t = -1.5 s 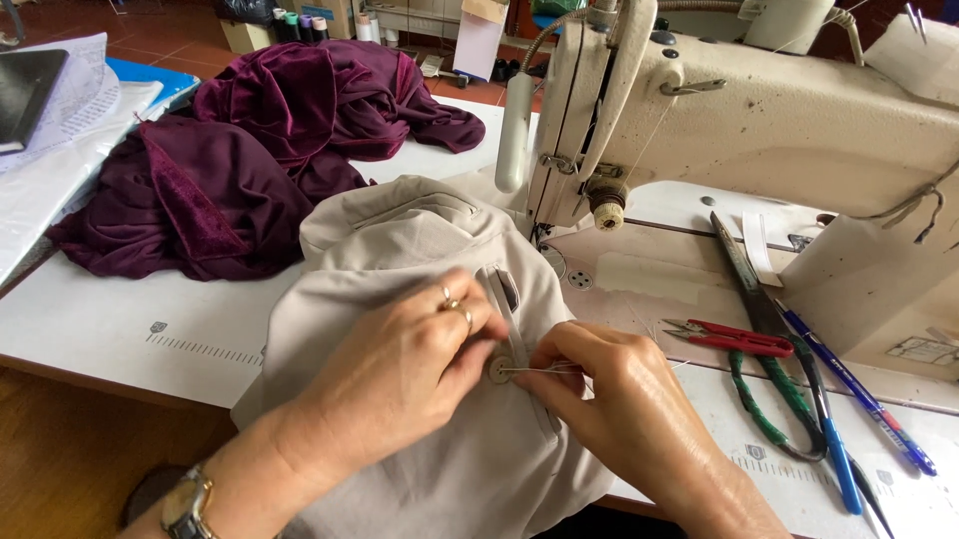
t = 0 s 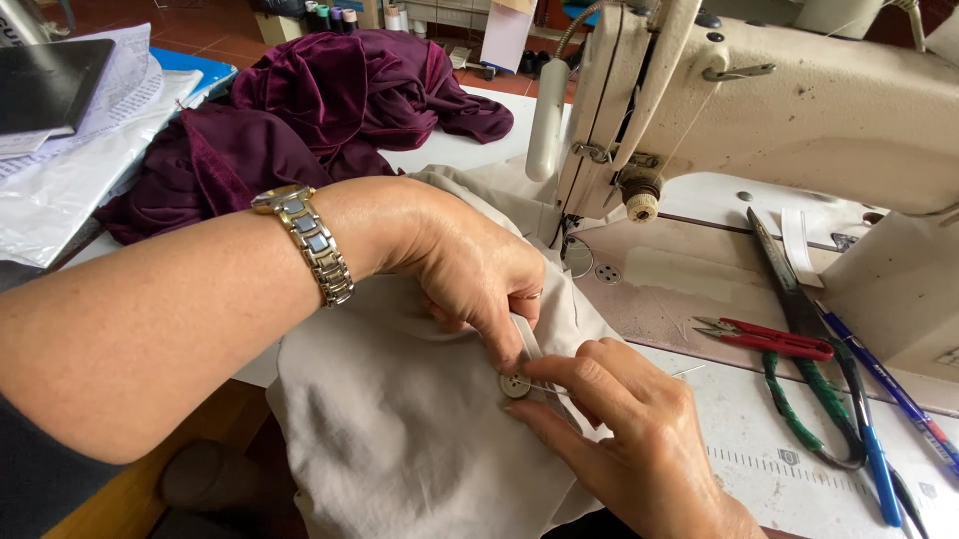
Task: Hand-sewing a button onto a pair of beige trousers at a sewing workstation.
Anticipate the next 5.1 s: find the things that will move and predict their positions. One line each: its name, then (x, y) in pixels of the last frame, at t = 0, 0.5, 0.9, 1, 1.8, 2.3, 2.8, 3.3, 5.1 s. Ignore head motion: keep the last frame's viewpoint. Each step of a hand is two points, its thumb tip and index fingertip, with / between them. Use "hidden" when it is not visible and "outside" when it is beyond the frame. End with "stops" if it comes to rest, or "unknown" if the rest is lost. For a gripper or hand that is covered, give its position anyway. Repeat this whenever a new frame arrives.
beige trousers: (442, 374) (438, 375) (435, 375) (433, 376) (430, 374) (432, 373) (434, 371) (435, 371) (471, 357)
beige four-hole button: (514, 385) (515, 384) (510, 388) (506, 385) (500, 383) (499, 382) (501, 380) hidden (496, 374)
sewing needle with white thread: (551, 389) (549, 387) (546, 394) (543, 395) (536, 397) (537, 397) (535, 392) (534, 393) (798, 396)
left hand: (505, 374)/(476, 339) (498, 376)/(472, 335) (491, 357)/(482, 352) (493, 358)/(478, 357) (497, 362)/(466, 327) (490, 370)/(466, 340) (489, 380)/(465, 344) (486, 380)/(462, 338) (479, 369)/(464, 353)
right hand: (509, 400)/(522, 377) (503, 394)/(525, 374) (508, 402)/(513, 376) (505, 399)/(507, 374) (500, 393)/(508, 378) (498, 390)/(510, 380) (496, 387)/(509, 377) (496, 385)/(509, 376) (936, 403)/(916, 411)

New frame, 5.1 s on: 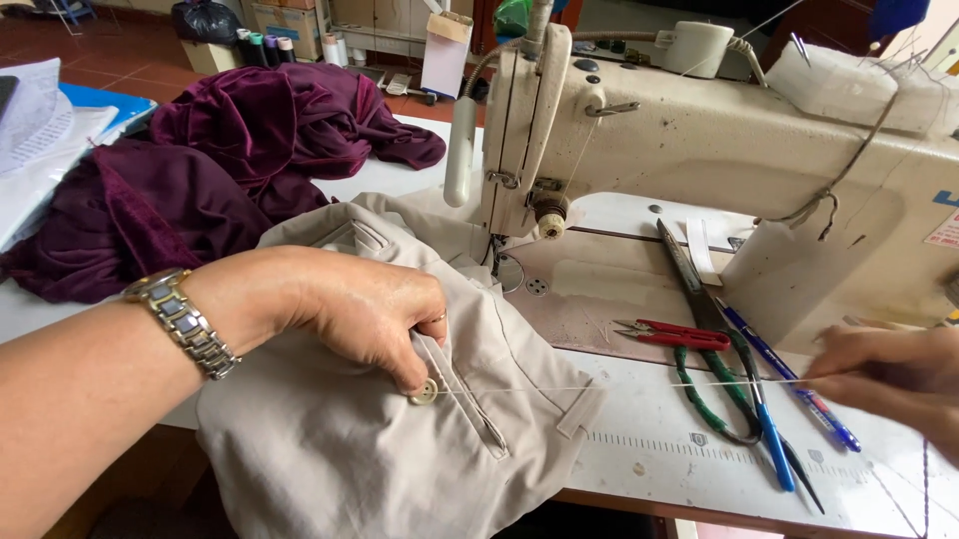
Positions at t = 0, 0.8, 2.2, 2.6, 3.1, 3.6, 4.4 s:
beige trousers: (397, 377) (382, 387) (389, 393) (389, 392) (384, 392) (395, 382) (393, 390)
sewing needle with white thread: (704, 385) (669, 399) (440, 402) (438, 403) (446, 413) (452, 417) (441, 425)
left hand: (407, 388)/(389, 374) (404, 391)/(379, 362) (394, 381)/(380, 381) (394, 383)/(390, 383) (405, 390)/(387, 379) (405, 403)/(379, 398) (408, 401)/(383, 397)
right hand: (806, 379)/(794, 387) (847, 340)/(821, 327) (446, 424)/(427, 424) (445, 422)/(429, 426) (448, 430)/(450, 447) (468, 375)/(456, 404) (436, 389)/(437, 388)

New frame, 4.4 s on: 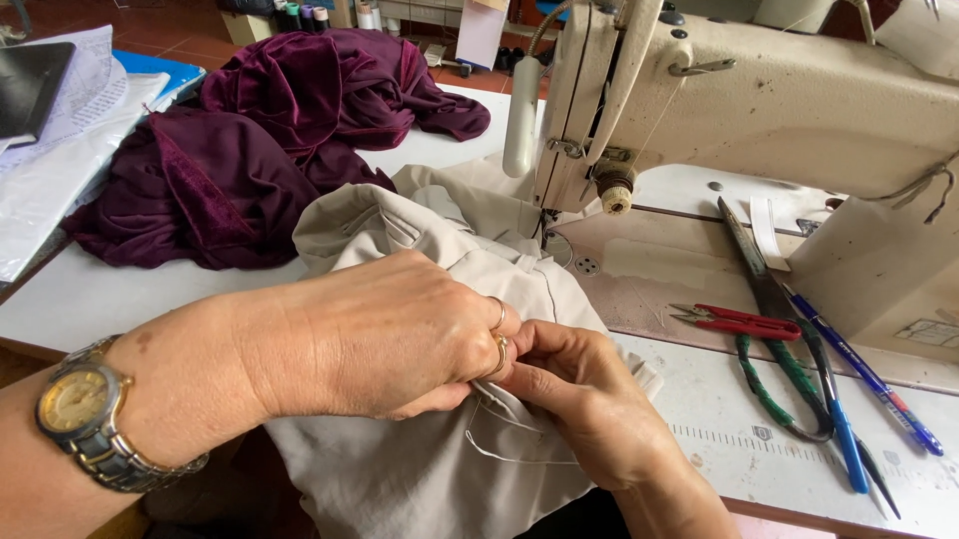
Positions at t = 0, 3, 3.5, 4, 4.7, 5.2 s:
beige trousers: (450, 367) (428, 368) stops
sewing needle with white thread: (498, 404) hidden hidden (746, 324) (536, 368) (540, 361)
left hand: (465, 378)/(441, 373) (478, 381)/(428, 322) (475, 371)/(431, 332) stops

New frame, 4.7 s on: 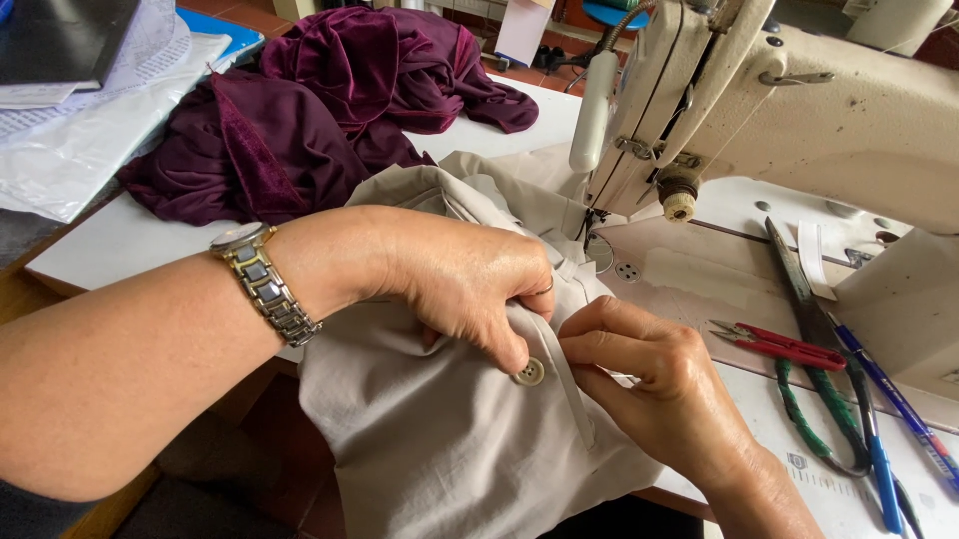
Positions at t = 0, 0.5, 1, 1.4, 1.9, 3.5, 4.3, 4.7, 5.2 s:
sewing needle with white thread: (584, 368) (589, 362) (575, 362) (576, 363) hidden (652, 359) hidden hidden (549, 400)
left hand: (518, 369)/(492, 322) (514, 366)/(489, 318) (504, 365)/(480, 328) (506, 366)/(483, 332) (507, 368)/(486, 343) (502, 368)/(489, 330) (500, 370)/(487, 324) (501, 372)/(488, 326) (512, 383)/(489, 339)
right hand: (559, 362)/(552, 369) (553, 361)/(545, 360) (543, 364)/(529, 365) (540, 364)/(531, 361) (528, 368)/(532, 375) (834, 371)/(839, 381) unknown

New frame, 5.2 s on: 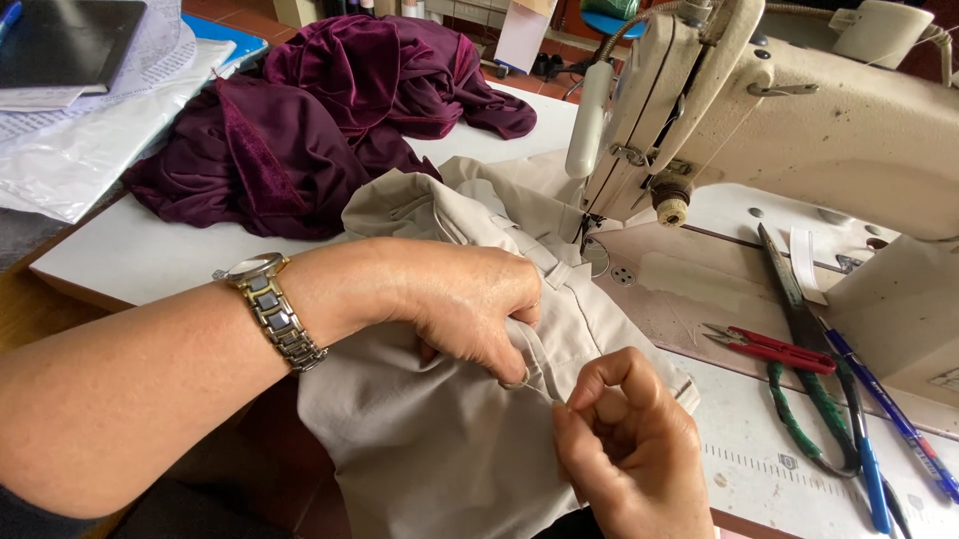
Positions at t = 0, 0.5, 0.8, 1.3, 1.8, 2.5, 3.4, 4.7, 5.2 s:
beige four-hole button: (514, 377) (515, 378) (518, 374) (521, 371) hidden hidden (527, 369) (529, 364) (517, 366)
sewing needle with white thread: (545, 395) (543, 394) (538, 390) (541, 388) (566, 383) (540, 394) (719, 340) hidden hidden
left hand: (510, 378)/(488, 335) (505, 373)/(483, 332) (502, 374)/(485, 318) (506, 368)/(486, 317) (498, 363)/(480, 357) (496, 362)/(489, 347) (543, 345)/(474, 316) (534, 347)/(465, 311) (530, 348)/(462, 323)
right hand: (557, 411)/(582, 419) (548, 405)/(573, 415) (538, 411)/(557, 425) (543, 408)/(560, 424) (606, 347)/(585, 363) (544, 366)/(547, 373) (862, 320)/(878, 335) unknown

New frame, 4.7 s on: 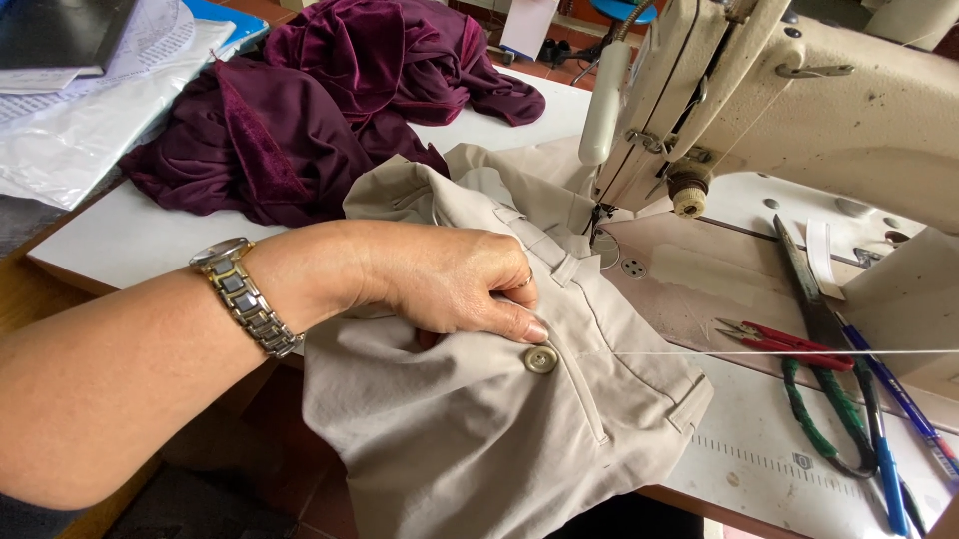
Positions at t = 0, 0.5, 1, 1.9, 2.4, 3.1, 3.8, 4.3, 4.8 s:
beige trousers: (489, 352) (486, 351) (485, 352) (485, 356) (482, 357) (482, 358) (508, 344) (516, 340) (487, 349)
beige four-hole button: (539, 359) (527, 361) (520, 356) (524, 384) (525, 387) (524, 398) hidden hidden (510, 377)
sewing needle with white thread: hidden hidden (780, 396) (539, 406) (539, 405) (539, 411) (699, 386) (750, 391) (786, 395)
left hand: (544, 341)/(472, 303) (540, 342)/(470, 316) (530, 332)/(462, 321) (517, 371)/(481, 360) (518, 376)/(478, 356) (509, 393)/(477, 351) (489, 373)/(503, 382) (511, 375)/(487, 396) (545, 332)/(466, 337)

